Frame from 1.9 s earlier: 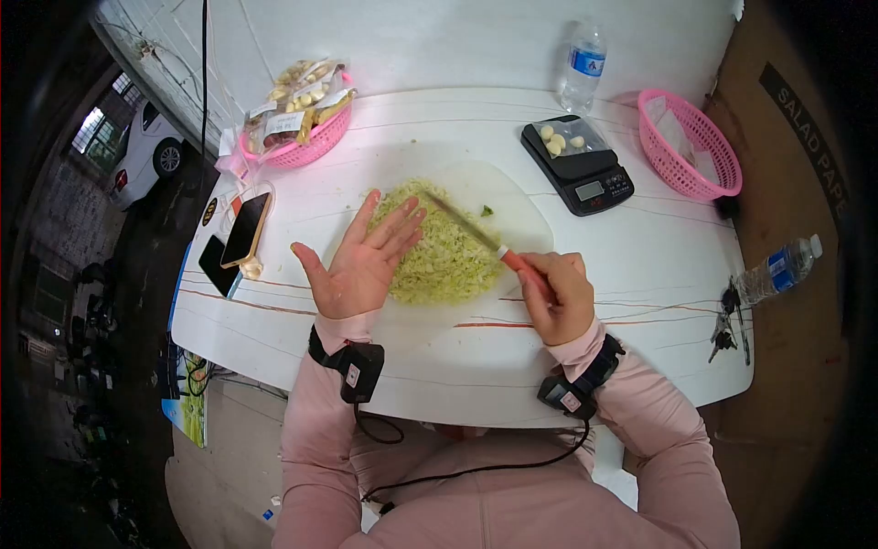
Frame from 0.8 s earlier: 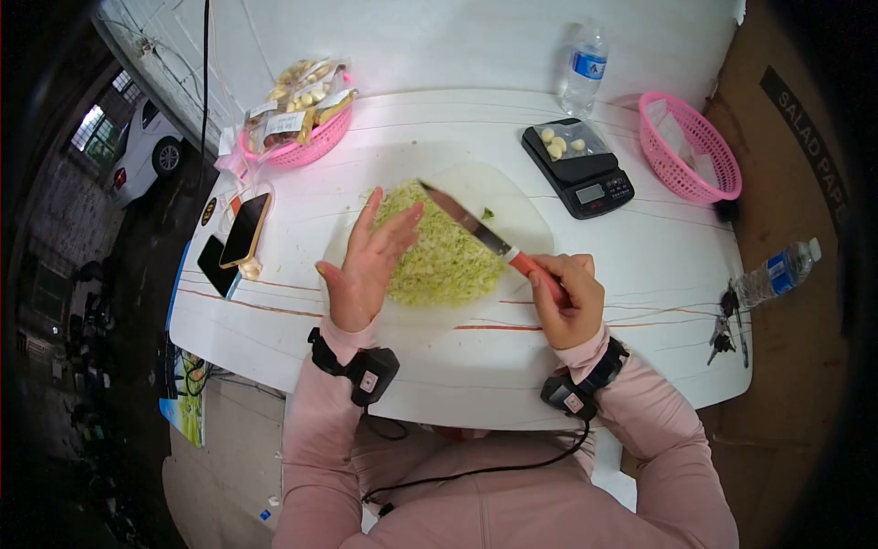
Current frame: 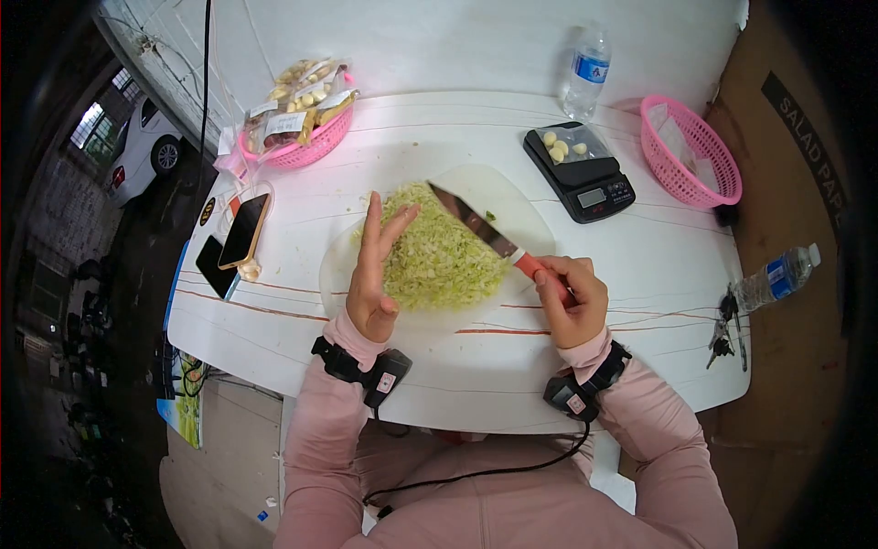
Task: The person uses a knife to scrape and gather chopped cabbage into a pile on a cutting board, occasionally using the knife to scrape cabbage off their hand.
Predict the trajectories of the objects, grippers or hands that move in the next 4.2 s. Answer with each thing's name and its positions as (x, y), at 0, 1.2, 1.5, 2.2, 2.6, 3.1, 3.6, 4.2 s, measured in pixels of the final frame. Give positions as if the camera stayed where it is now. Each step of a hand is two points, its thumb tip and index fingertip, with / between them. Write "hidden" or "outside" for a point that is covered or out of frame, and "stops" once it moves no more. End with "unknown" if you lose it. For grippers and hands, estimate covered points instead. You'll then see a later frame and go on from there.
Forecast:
knife with red-orange handle: (501, 244) (490, 260) (497, 253) (490, 258) (492, 255) (470, 277) (485, 265) (492, 251)
left hand: (390, 308)/(367, 191) (422, 304)/(393, 199) (401, 301)/(393, 199) (297, 267)/(376, 190) (277, 262)/(388, 195) (379, 312)/(418, 208) (370, 302)/(420, 216) (380, 266)/(389, 207)
right hand: (538, 280)/(537, 265) (529, 287)/(526, 274) (535, 284)/(532, 270) (531, 294)/(530, 273) (533, 294)/(533, 272) (517, 291)/(501, 286) (532, 281)/(512, 281) (526, 278)/(523, 268)

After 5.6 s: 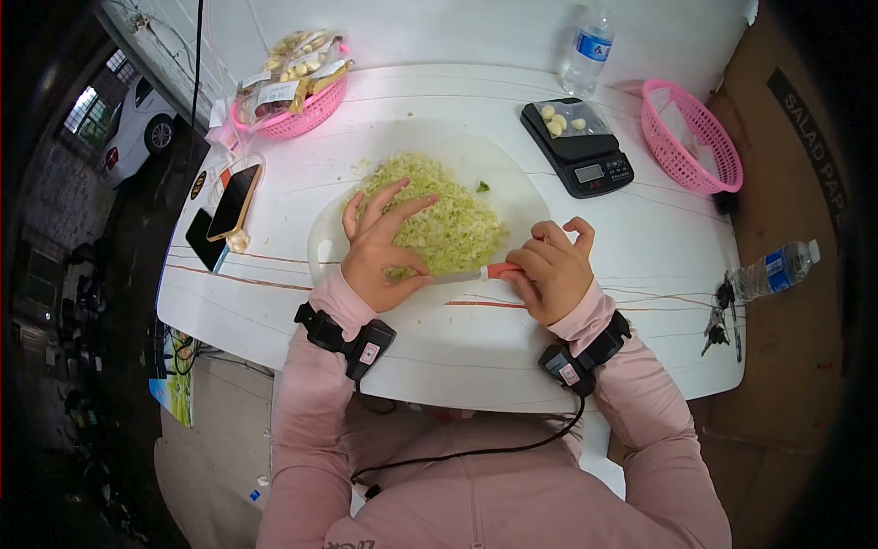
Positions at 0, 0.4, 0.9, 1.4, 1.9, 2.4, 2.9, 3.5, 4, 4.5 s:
knife with red-orange handle: (469, 274) (470, 253) (477, 251) (478, 249) (479, 254) (478, 258) (476, 255) (477, 256) (477, 268) (479, 254)
left hand: (422, 281)/(416, 279) (425, 265)/(421, 262) (412, 259)/(404, 257) (410, 257)/(403, 254) (414, 263)/(410, 260) (407, 266)/(410, 270) (405, 264)/(404, 267) (406, 267)/(404, 271) (406, 272)/(404, 277) (411, 264)/(406, 265)
right hand: (509, 277)/(514, 264) (508, 260)/(515, 243) (517, 259)/(524, 241) (518, 257)/(525, 240) (523, 261)/(507, 250) (521, 262)/(511, 253) (520, 258)/(513, 247) (518, 259)/(512, 247) (518, 273)/(508, 263) (522, 259)/(515, 244)

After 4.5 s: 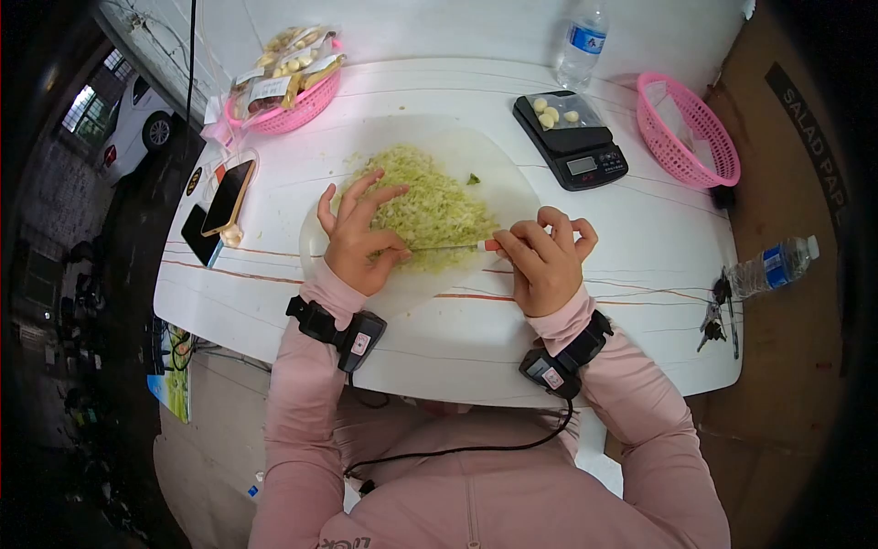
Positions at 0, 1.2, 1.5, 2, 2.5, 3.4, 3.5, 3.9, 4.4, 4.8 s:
knife with red-orange handle: (468, 246) (467, 249) (462, 262) (462, 261) (469, 252) (474, 247) (464, 261) (462, 256) (457, 268) (464, 253)
left hand: (400, 257)/(395, 258) (383, 241)/(377, 243) (354, 212)/(350, 219) (337, 201)/(341, 219) (331, 198)/(338, 219) stops
right hand: (511, 252)/(504, 236) (507, 257)/(501, 243) (504, 263)/(495, 252) (502, 265)/(494, 253) (507, 256)/(500, 246) (513, 253)/(505, 241) (507, 262)/(495, 252) (504, 262)/(494, 248) (497, 268)/(486, 258) (501, 262)/(492, 247)

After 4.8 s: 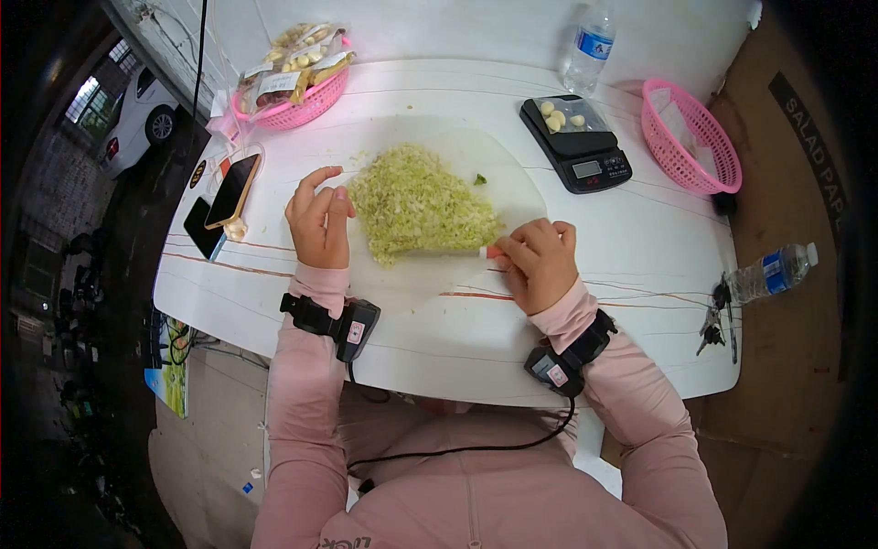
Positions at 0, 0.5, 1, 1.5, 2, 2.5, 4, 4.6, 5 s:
knife with red-orange handle: (471, 253) (500, 219) (522, 260) (508, 228) (478, 203) (457, 176) (459, 198) (452, 170) (493, 181)
pile of chopped cabbage: (420, 206) (416, 207) (416, 207) (412, 205) (407, 205) (410, 211) (401, 201) (403, 205) (398, 210)
left hand: (336, 192)/(341, 213) (329, 188)/(340, 204) (328, 188)/(335, 202) (331, 185)/(338, 193) stops
right hand: (507, 262)/(499, 247) (534, 241)/(531, 220) (568, 261)/(546, 254) (535, 227)/(522, 222) (500, 196)/(483, 192) (483, 163)/(474, 157) (481, 192)/(470, 183) (473, 164)/(469, 157) (517, 186)/(511, 176)

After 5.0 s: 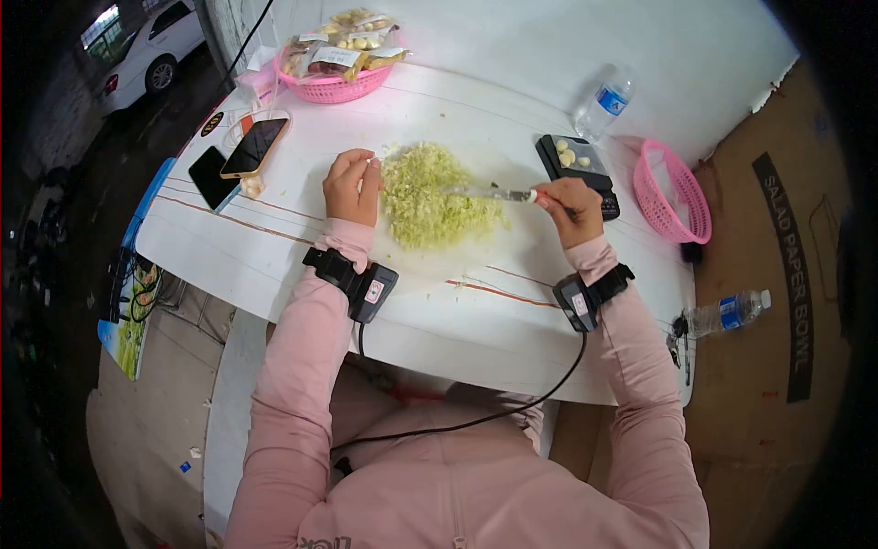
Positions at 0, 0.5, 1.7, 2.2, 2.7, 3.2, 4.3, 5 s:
knife with red-orange handle: (517, 195) (495, 217) (542, 231) (489, 229) (457, 189) (470, 187) (454, 189) (454, 189)
pile of chopped cabbage: (434, 200) (432, 191) (433, 196) (435, 193) (438, 190) (439, 176) (440, 192) (440, 192)
left hand: (375, 163)/(375, 171) (368, 162)/(374, 165) (359, 156)/(367, 153) (352, 159)/(363, 161) (385, 176)/(397, 184) (395, 195)/(409, 202) (453, 227)/(457, 179) (453, 222)/(457, 184)
right hand: (536, 203)/(533, 194) (516, 214)/(511, 207) (546, 269)/(546, 248) (472, 276)/(486, 248) (465, 232)/(467, 201) (473, 235)/(474, 201) (461, 234)/(489, 215) (456, 228)/(481, 217)

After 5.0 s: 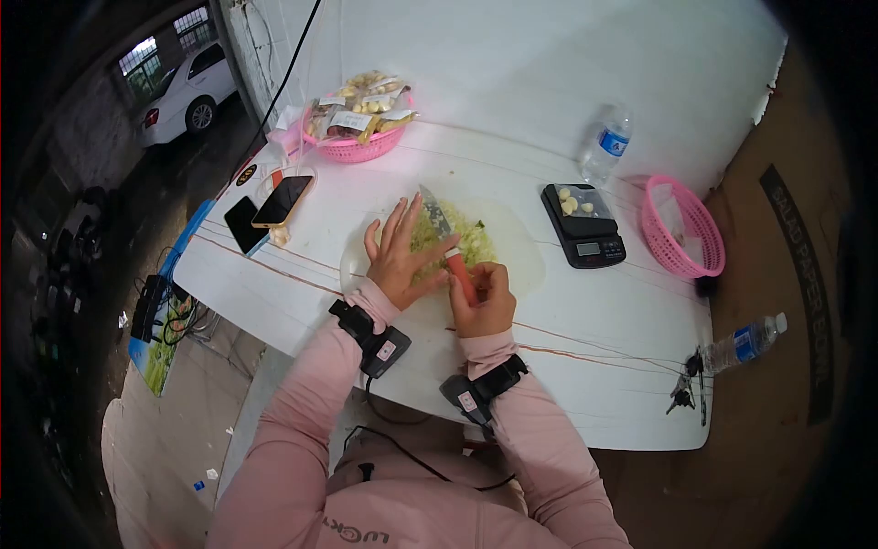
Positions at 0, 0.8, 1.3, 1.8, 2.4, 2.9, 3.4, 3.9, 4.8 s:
knife with red-orange handle: (449, 243) (484, 254) (464, 260) (465, 259) (481, 251) (485, 247) (473, 250) (467, 257) (471, 270)
left hand: (449, 274)/(453, 238) (419, 242)/(412, 202) (461, 299)/(463, 240) (454, 280)/(458, 236) (423, 243)/(402, 199) (454, 285)/(449, 223) (464, 307)/(474, 255) (458, 287)/(459, 239) (424, 248)/(416, 209)
right hand: (451, 279)/(475, 268) (499, 291)/(518, 293) (480, 295)/(498, 292) (483, 295)/(499, 293) (499, 283)/(501, 280) (505, 273)/(476, 280) (497, 278)/(467, 289) (492, 282)/(466, 297) (496, 288)/(477, 306)

